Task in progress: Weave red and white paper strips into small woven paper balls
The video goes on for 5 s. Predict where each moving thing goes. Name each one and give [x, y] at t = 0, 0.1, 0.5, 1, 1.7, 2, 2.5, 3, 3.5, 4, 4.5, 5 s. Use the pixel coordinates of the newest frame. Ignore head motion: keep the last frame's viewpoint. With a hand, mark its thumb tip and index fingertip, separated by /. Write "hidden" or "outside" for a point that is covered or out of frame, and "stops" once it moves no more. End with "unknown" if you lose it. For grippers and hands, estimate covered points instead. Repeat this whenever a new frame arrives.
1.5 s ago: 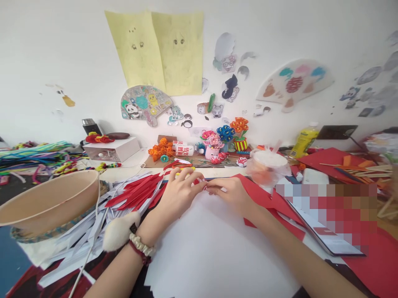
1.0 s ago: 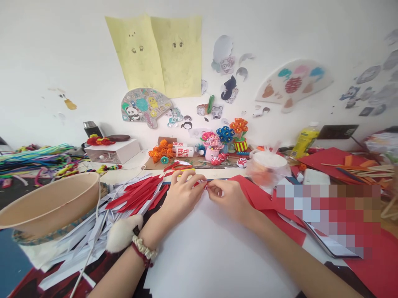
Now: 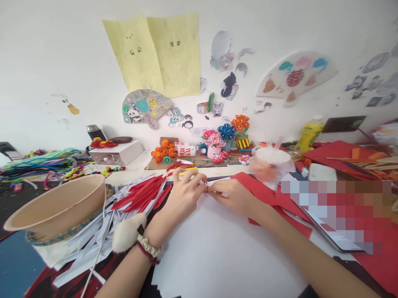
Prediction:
left hand: [197, 186]/[205, 192] [198, 186]/[205, 191] [204, 188]/[204, 192] [204, 184]/[205, 191] [200, 182]/[202, 186] [206, 184]/[205, 189] [202, 184]/[202, 188] [199, 180]/[200, 185] [190, 177]/[192, 180] [199, 186]/[200, 188] [209, 190]/[207, 188] [208, 188]/[210, 187]
right hand: [212, 192]/[209, 198] [212, 192]/[209, 197] [212, 188]/[210, 194] [209, 190]/[214, 199] [213, 188]/[219, 198] [212, 190]/[218, 199] [212, 192]/[218, 200] [212, 193]/[220, 201] [217, 192]/[220, 199] [216, 187]/[219, 186] [209, 187]/[211, 195] [211, 187]/[208, 192]

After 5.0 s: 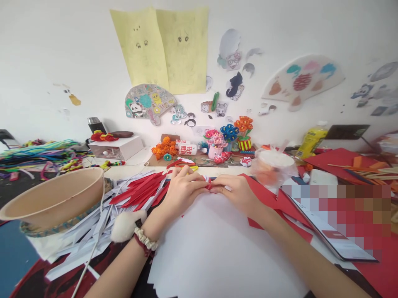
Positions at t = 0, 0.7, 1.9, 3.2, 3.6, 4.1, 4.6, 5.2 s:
left hand: [209, 188]/[211, 187] [207, 187]/[211, 188] [207, 194]/[203, 200] [203, 181]/[203, 186] [201, 182]/[201, 186] [200, 182]/[199, 187] [209, 191]/[205, 189] [207, 186]/[206, 190]
right hand: [212, 187]/[209, 191] [212, 188]/[210, 193] [215, 193]/[213, 201] [212, 192]/[218, 202] [212, 195]/[217, 204] [212, 197]/[217, 207] stops

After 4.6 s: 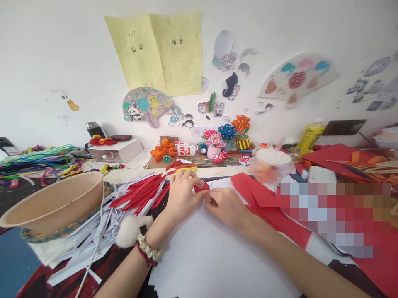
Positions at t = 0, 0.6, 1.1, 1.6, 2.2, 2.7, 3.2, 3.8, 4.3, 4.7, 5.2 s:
left hand: [207, 191]/[203, 190] [205, 186]/[205, 190] [206, 186]/[204, 191] [207, 186]/[206, 188] [205, 186]/[203, 188] [200, 186]/[199, 188] [201, 190]/[203, 191] [206, 194]/[202, 194] [205, 192]/[200, 194] [205, 191]/[204, 194] [204, 186]/[202, 190]
right hand: [210, 199]/[214, 208] [210, 198]/[215, 207] [210, 198]/[215, 208] [212, 199]/[217, 206] [211, 199]/[217, 208] [214, 181]/[216, 189] [206, 192]/[207, 189] [209, 193]/[209, 195] [211, 195]/[211, 197] [209, 191]/[210, 193] [206, 194]/[217, 197]

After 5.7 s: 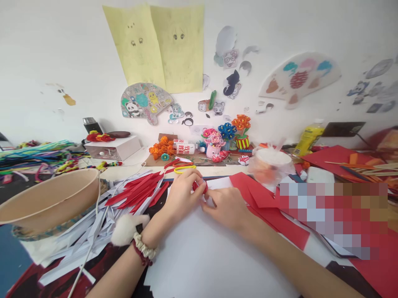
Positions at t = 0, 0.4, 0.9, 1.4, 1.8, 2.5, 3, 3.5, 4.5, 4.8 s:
red and white woven paper ball: [200, 187] [201, 186] [201, 187] [206, 178] [207, 180] [205, 178] [206, 180] [207, 178] stops
left hand: [203, 183]/[202, 191] [200, 180]/[199, 187] [199, 180]/[199, 186] [202, 182]/[200, 168] [207, 191]/[208, 172] [208, 188]/[204, 171] [210, 188]/[207, 171] [209, 187]/[206, 170] [206, 185]/[209, 174] [199, 174]/[201, 169]
right hand: [205, 200]/[210, 204] [208, 194]/[210, 203] [211, 193]/[212, 201] [219, 181]/[213, 187] [217, 178]/[208, 175] [207, 185]/[206, 170] [207, 188]/[204, 169] [207, 186]/[205, 169] [211, 182]/[208, 169] [209, 185]/[207, 169]

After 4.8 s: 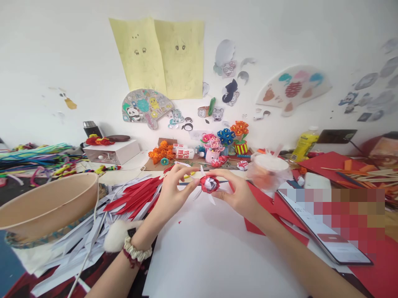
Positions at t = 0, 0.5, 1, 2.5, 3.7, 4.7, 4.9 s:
red and white woven paper ball: [210, 184] [209, 193] [209, 196] [209, 188] [206, 186] [207, 182] [207, 181]
left hand: [200, 179]/[201, 174] [203, 181]/[201, 183] [204, 183]/[201, 188] [199, 178]/[198, 175] [197, 188]/[200, 177] [205, 194]/[204, 195] [205, 194]/[204, 195]
right hand: [210, 190]/[207, 174] [206, 201]/[202, 186] [206, 201]/[204, 190] [204, 198]/[205, 180] [209, 196]/[208, 172] [212, 196]/[205, 194] [210, 193]/[206, 194]

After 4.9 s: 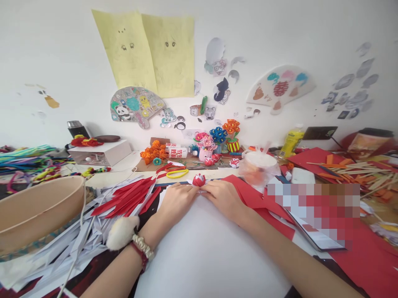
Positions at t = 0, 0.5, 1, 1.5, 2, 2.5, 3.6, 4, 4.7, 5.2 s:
left hand: [198, 193]/[197, 195] [199, 193]/[199, 194] [198, 194]/[199, 193] [196, 193]/[199, 193] [199, 193]/[199, 192] [199, 193]/[197, 196] [197, 195]/[195, 200] [198, 195]/[195, 201] [199, 197]/[194, 206] [198, 196]/[194, 206]
right hand: [202, 192]/[199, 193] [202, 192]/[200, 193] [202, 191]/[202, 195] [202, 192]/[203, 193] [205, 191]/[204, 195] [205, 191]/[203, 195] [201, 194]/[201, 194] [202, 194]/[202, 195] [204, 194]/[206, 201] [204, 196]/[208, 204]

